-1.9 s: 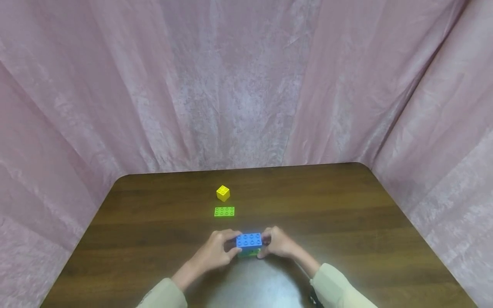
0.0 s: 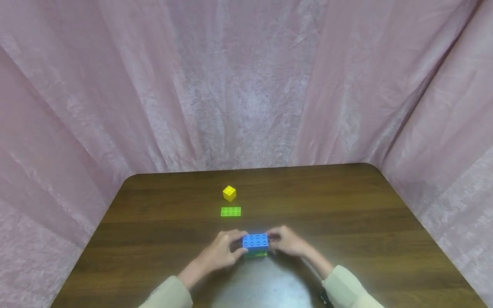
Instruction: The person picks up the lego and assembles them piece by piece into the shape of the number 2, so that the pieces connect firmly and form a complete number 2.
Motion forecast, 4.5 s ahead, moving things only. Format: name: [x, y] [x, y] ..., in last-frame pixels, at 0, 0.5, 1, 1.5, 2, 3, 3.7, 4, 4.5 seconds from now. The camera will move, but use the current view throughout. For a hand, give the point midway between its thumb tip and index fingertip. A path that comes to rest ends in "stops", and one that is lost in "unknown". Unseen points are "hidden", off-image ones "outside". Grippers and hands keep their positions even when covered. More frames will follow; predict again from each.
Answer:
yellow lego brick: [230, 193] [230, 193] [230, 193] [230, 193] [230, 193] [229, 193] [232, 194] [232, 194] [235, 202]
right hand: [263, 241] [256, 223] [248, 197] [237, 191] [232, 193] [230, 194] [233, 195] [233, 195] [237, 201]

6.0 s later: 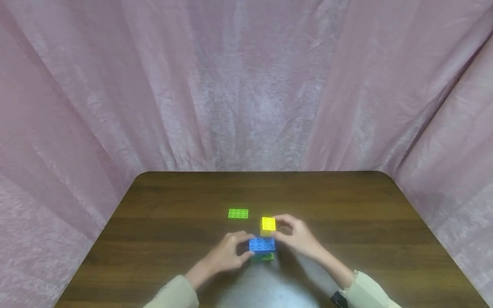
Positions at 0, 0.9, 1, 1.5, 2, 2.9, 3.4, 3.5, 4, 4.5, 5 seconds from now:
yellow lego brick: [268, 226] [269, 235] [269, 235] [268, 235] [269, 237] stops
right hand: [269, 225] [269, 235] [269, 235] [267, 237] [268, 239] stops

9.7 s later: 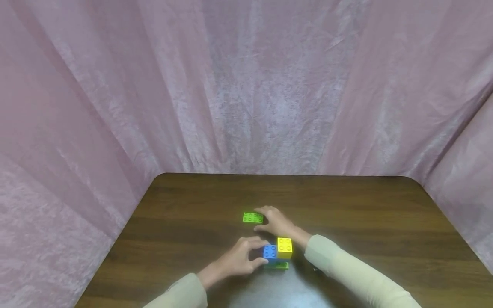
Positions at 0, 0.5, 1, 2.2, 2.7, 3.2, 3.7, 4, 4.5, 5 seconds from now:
lime green flat lego plate: [253, 218] [253, 218] [256, 221] [270, 228] [275, 235] [276, 238] [277, 241] stops
right hand: [252, 219] [254, 218] [257, 220] [272, 228] [276, 236] [277, 239] stops

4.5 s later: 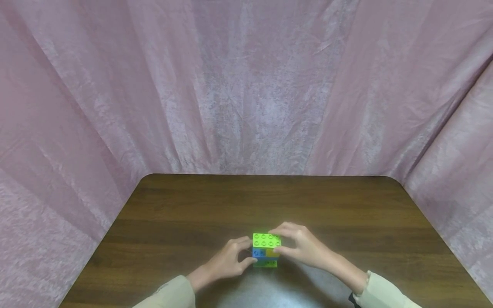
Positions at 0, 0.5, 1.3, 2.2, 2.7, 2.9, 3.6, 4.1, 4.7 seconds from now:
blue and green lego stack: [263, 258] [262, 258] [262, 259] [262, 259] [262, 259] [262, 258] [262, 258] [266, 244] [266, 233]
yellow lego brick: [271, 253] [271, 253] [271, 253] [271, 253] [271, 253] [271, 253] [269, 249] [274, 232] [275, 219]
lime green flat lego plate: [267, 241] [267, 241] [266, 242] [266, 243] [266, 243] [266, 242] [266, 241] [268, 222] [272, 205]
left hand: [257, 252] [257, 252] [257, 253] [256, 254] [257, 253] [258, 253] [256, 251] [257, 236] [256, 234]
right hand: [268, 240] [268, 240] [266, 243] [266, 244] [266, 243] [266, 243] [267, 240] [271, 220] [274, 204]

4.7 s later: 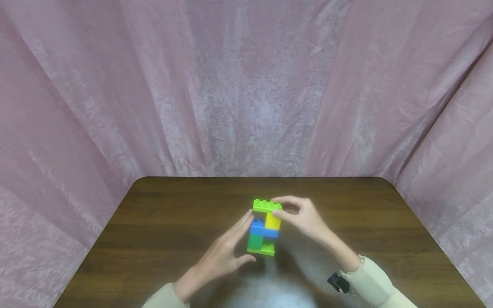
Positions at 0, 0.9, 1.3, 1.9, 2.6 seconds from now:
yellow lego brick: [273, 221] [268, 212] [266, 209] [267, 210] [267, 225]
lime green flat lego plate: [267, 206] [263, 201] [259, 198] [260, 199] [261, 216]
right hand: [270, 206] [265, 202] [264, 210] [265, 210] [266, 226]

